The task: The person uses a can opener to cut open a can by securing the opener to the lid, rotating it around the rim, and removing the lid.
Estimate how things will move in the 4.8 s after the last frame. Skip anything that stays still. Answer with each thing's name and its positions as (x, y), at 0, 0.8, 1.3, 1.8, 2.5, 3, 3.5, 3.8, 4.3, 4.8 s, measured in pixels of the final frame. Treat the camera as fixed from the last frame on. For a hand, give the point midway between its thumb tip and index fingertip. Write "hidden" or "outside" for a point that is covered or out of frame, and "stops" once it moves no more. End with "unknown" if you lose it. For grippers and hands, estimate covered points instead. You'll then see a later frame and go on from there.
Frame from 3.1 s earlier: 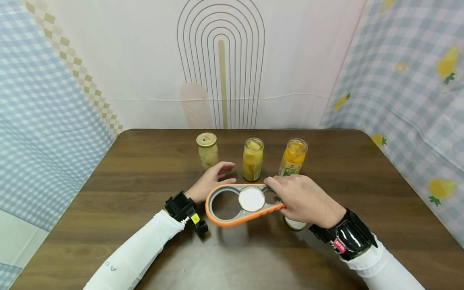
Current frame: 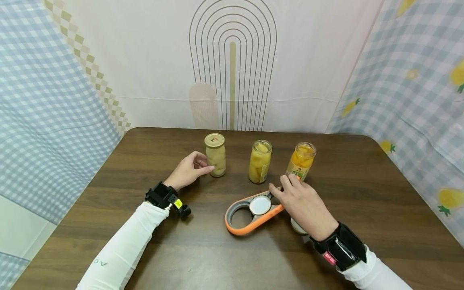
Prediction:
orange and grey jar opener: (256, 211) (257, 211) (256, 211) (256, 211) (252, 216) (247, 207) (242, 195) (243, 197) (249, 204) (243, 200)
glass jar of pale fruit: (216, 157) (216, 157) (216, 157) (216, 157) (216, 158) (216, 161) (215, 163) (216, 165) (216, 171) (217, 176)
gold jar lid with white inside: (260, 205) (260, 206) (260, 206) (262, 228) stops
gold jar lid with white inside: (215, 139) (215, 139) (215, 139) (215, 139) (214, 140) (213, 144) (214, 148) (214, 150) (214, 155) (216, 160)
left hand: (212, 164) (212, 164) (212, 164) (214, 163) (222, 156) (222, 160) (222, 164) (221, 166) (223, 169) (226, 178)
right hand: (280, 188) (280, 194) (279, 195) (280, 193) (280, 199) (275, 195) (275, 191) (276, 191) (281, 196) (276, 191)

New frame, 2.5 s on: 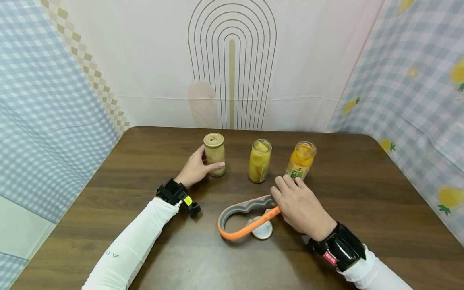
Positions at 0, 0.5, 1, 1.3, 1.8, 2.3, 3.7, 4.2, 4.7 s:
orange and grey jar opener: (252, 216) (247, 206) (242, 194) (243, 196) (248, 204) (243, 200) (234, 200) (226, 193) (221, 188)
glass jar of pale fruit: (215, 157) (215, 160) (214, 163) (215, 165) (215, 171) (216, 175) (221, 189) (224, 194) (225, 199)
gold jar lid with white inside: (214, 139) (213, 143) (213, 147) (213, 149) (213, 154) (215, 159) (220, 170) (222, 177) (223, 181)
left hand: (221, 155) (221, 159) (221, 163) (221, 165) (222, 169) (226, 177) (233, 191) (241, 188) (240, 196)
right hand: (280, 198) (275, 195) (275, 190) (276, 191) (281, 196) (276, 191) (270, 180) (262, 176) (259, 172)

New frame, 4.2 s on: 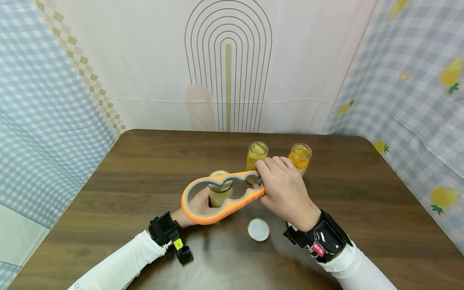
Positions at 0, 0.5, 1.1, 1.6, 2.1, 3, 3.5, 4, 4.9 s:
orange and grey jar opener: (223, 195) (219, 190) (216, 189) (215, 190) (215, 188) stops
glass jar of pale fruit: (221, 196) (222, 201) (223, 204) stops
left hand: (238, 190) (237, 198) (237, 201) (237, 201) (238, 202) stops
right hand: (259, 177) (256, 174) (251, 174) (250, 176) (254, 184) (249, 194) stops

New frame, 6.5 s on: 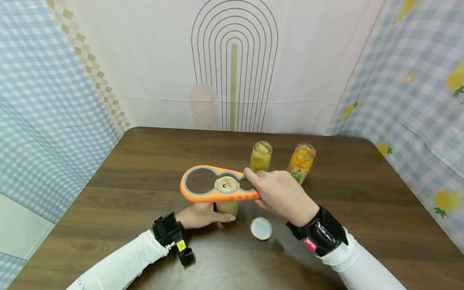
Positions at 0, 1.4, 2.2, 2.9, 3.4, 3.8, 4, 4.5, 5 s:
orange and grey jar opener: (221, 184) (220, 188) (220, 192) (220, 193) (220, 194) (219, 198) stops
right hand: (254, 184) (255, 184) (254, 187) (255, 180) (253, 180) (250, 179) (250, 177) (249, 171) (246, 166)

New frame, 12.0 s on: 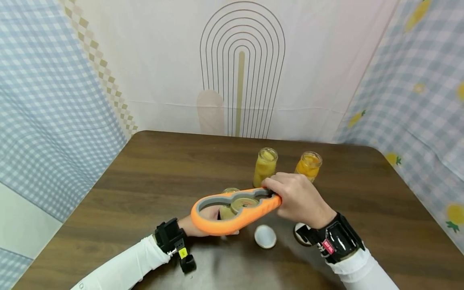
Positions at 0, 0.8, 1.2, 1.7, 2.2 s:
orange and grey jar opener: (236, 210) (243, 187) (244, 183) (246, 178) (247, 174)
gold jar lid with white inside: (245, 205) (251, 196) (255, 192) (257, 187) (258, 183)
left hand: (253, 200) (241, 218) (241, 217) (239, 215) (239, 214)
right hand: (270, 193) (275, 187) (275, 188) (276, 185) (278, 184)

